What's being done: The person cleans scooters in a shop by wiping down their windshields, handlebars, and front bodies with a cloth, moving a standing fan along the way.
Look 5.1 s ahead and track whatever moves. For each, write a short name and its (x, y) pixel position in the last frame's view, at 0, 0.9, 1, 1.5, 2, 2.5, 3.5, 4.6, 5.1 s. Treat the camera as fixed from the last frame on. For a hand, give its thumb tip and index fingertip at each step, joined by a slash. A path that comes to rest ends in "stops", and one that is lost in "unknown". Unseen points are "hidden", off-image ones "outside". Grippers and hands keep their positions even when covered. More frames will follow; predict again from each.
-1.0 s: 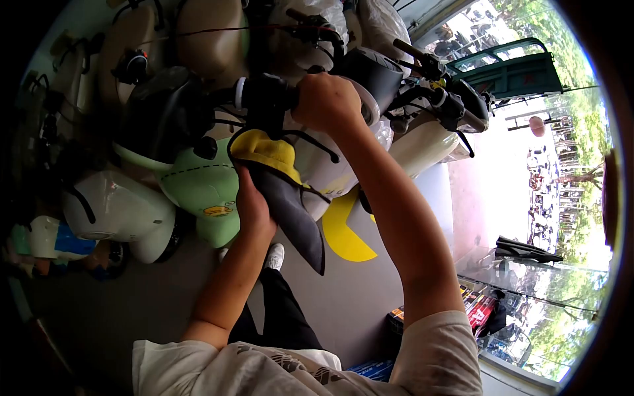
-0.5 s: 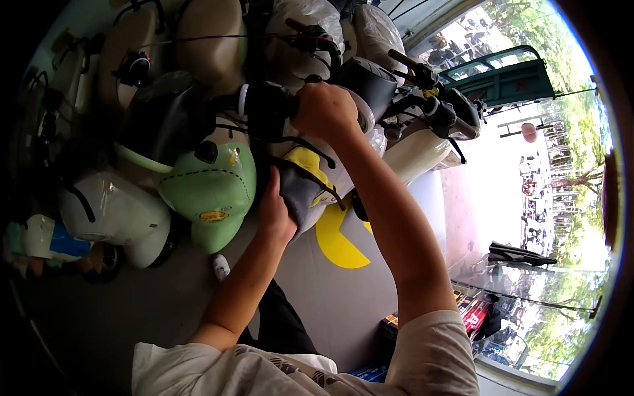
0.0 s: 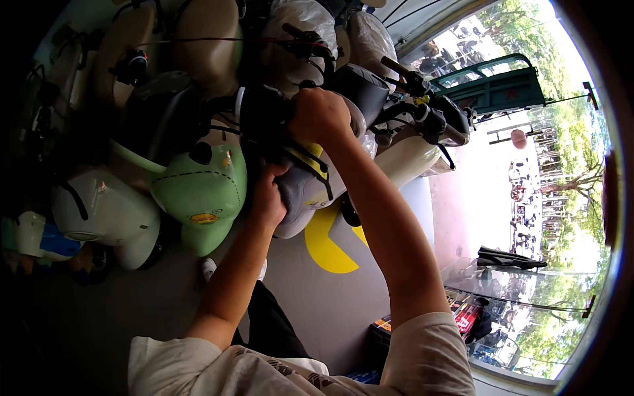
yellow and gray cleaning cloth: (299, 176) (299, 172) (300, 171) (303, 166) (314, 166) (319, 167) (327, 161) (119, 250) (82, 215)
left hand: (282, 163)/(287, 154) (298, 166)/(290, 151) (297, 167)/(293, 154) (312, 167)/(306, 155) (329, 176)/(322, 170) (297, 142)/(291, 132) (286, 129)/(300, 121) (96, 261)/(109, 236) (48, 217)/(77, 191)

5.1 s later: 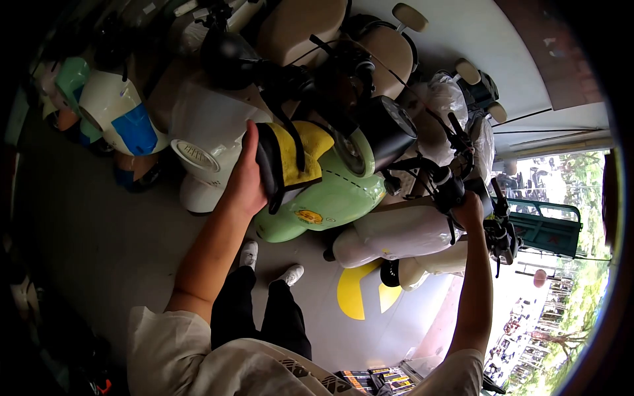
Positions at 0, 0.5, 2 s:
yellow and gray cleaning cloth: (289, 158) (291, 165) (298, 141)
left hand: (242, 122)/(285, 129) (282, 166)/(288, 152) (280, 92)/(301, 92)

